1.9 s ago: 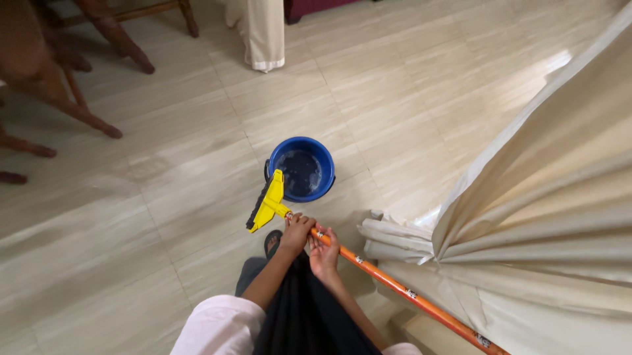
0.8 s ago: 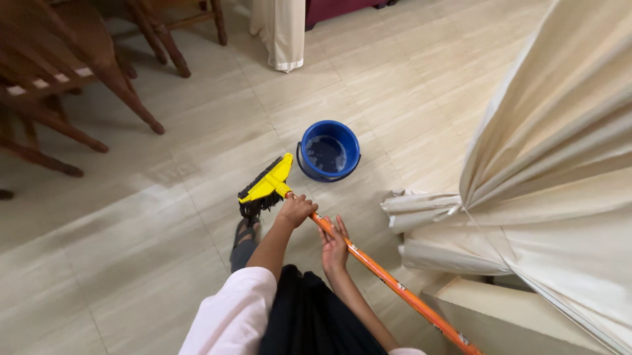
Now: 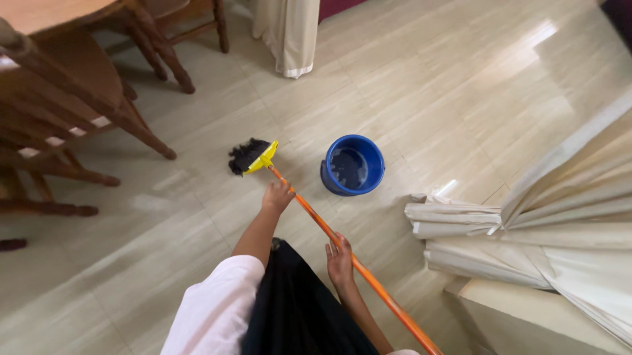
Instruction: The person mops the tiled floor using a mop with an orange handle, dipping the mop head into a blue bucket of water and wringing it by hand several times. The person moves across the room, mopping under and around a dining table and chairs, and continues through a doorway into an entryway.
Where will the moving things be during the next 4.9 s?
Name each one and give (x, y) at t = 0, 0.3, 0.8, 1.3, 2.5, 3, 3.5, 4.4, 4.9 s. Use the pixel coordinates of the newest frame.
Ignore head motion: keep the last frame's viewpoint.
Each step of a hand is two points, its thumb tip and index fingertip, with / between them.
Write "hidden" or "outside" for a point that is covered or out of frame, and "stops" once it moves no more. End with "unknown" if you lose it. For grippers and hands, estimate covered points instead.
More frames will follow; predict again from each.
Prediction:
mop with orange handle: (318, 220) (314, 206) (290, 228) (257, 252) (283, 107) (271, 103) (254, 141) (243, 134) (288, 196)
left hand: (289, 197)/(293, 193) (286, 214)/(295, 202) (293, 235)/(295, 212) (272, 260)/(271, 238) (262, 160)/(259, 142) (255, 156)/(251, 136) (268, 167)/(265, 144) (260, 158)/(243, 135) (288, 181)/(295, 194)
right hand: (346, 235)/(341, 229) (317, 211)/(324, 201) (291, 238)/(290, 224) (255, 297)/(256, 286) (295, 121)/(293, 115) (278, 124)/(276, 117) (271, 168)/(267, 161) (257, 146)/(253, 143) (291, 220)/(289, 214)

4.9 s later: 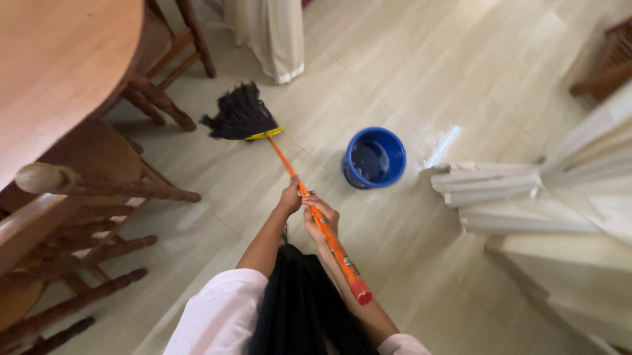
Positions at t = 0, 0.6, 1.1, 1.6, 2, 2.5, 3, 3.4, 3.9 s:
mop with orange handle: (299, 185) (350, 245) (273, 233) (242, 240) (324, 267) (422, 345) (395, 344) (303, 283) (279, 299)
left hand: (295, 171)/(306, 181) (355, 247)/(348, 241) (282, 235)/(279, 231) (272, 245)/(245, 220) (342, 277)/(327, 245) outside/(423, 329) (397, 349)/(395, 339) (309, 288)/(310, 276) (293, 298)/(285, 270)
right hand: (309, 207)/(306, 202) (359, 265)/(356, 261) (288, 261)/(282, 260) (270, 271)/(268, 265) (348, 312)/(348, 307) outside outside (328, 328)/(322, 327) (290, 349)/(287, 348)

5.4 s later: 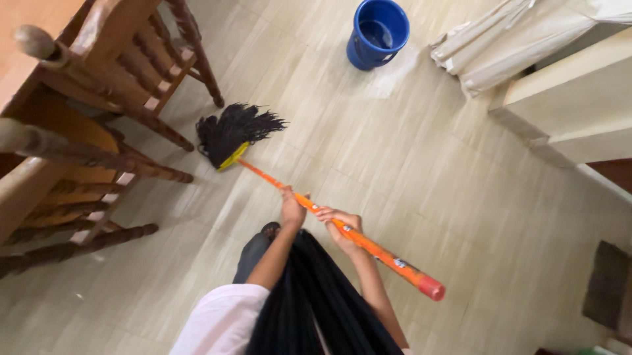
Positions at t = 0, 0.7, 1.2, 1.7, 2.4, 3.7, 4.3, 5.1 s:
mop with orange handle: (293, 195) (368, 239) (280, 252) (199, 352) outside outside outside outside
left hand: (306, 195)/(288, 186) (378, 243)/(370, 228) (290, 244)/(286, 240) (223, 327)/(216, 323) (225, 330)/(222, 328) outside outside outside/(91, 352)
right hand: (329, 219)/(322, 220) (408, 266)/(399, 267) (327, 274)/(319, 278) outside outside outside outside outside

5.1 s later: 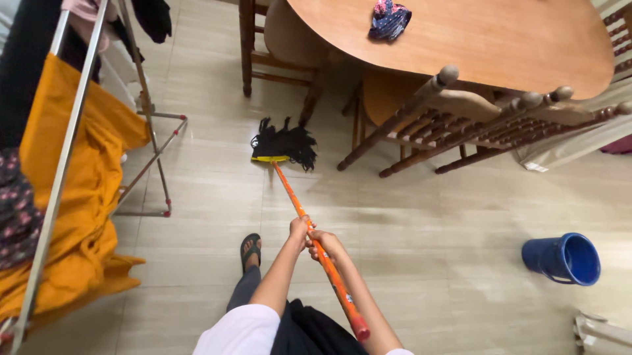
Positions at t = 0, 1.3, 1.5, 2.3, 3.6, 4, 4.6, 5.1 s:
mop with orange handle: (299, 211) (309, 162) (305, 185) (304, 168) (246, 48) outside outside (241, 20)
left hand: (308, 213)/(312, 217) (304, 183)/(295, 160) (312, 207)/(318, 179) (313, 182)/(315, 177) (265, 77)/(258, 68) (245, 21)/(239, 14) outside (257, 41)/(251, 32)
right hand: (310, 232)/(308, 237) (322, 182)/(319, 178) (335, 213)/(323, 203) (333, 191)/(325, 187) (258, 58)/(251, 55) outside outside (249, 8)/(245, 1)

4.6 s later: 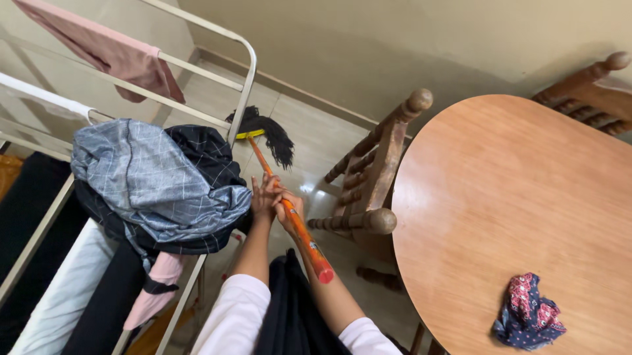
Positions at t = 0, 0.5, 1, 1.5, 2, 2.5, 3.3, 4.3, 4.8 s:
mop with orange handle: (274, 180) (300, 278) (288, 296) (267, 247) (293, 260) (286, 227) (272, 185) outside outside
left hand: (282, 193)/(281, 183) (313, 287)/(309, 272) (300, 297)/(295, 283) (275, 247)/(272, 230) (310, 272)/(298, 251) (291, 238)/(288, 215) (277, 216)/(265, 191) (289, 351)/(287, 332) outside
right hand: (278, 204)/(276, 204) (315, 290)/(311, 281) (308, 333)/(304, 320) (273, 270)/(273, 257) (304, 310)/(304, 295) (293, 268)/(290, 256) (282, 208)/(282, 195) outside outside

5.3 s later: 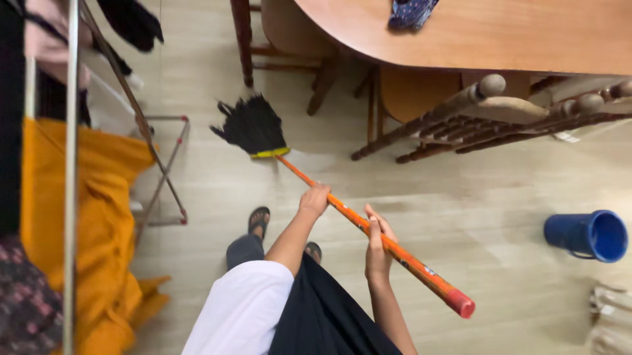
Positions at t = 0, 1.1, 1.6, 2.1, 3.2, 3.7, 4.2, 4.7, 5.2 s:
mop with orange handle: (323, 193) (319, 205) (385, 245) (305, 294) (386, 321) (418, 332) (333, 354) outside outside
left hand: (327, 196)/(326, 194) (327, 198)/(315, 188) (395, 249)/(386, 240) (317, 283)/(309, 285) (385, 307)/(372, 288) (406, 323)/(405, 318) (327, 332)/(324, 330) outside (305, 347)/(285, 333)
right hand: (375, 220)/(366, 214) (376, 226)/(370, 226) (460, 281)/(449, 277) (375, 316)/(367, 317) outside outside outside outside outside

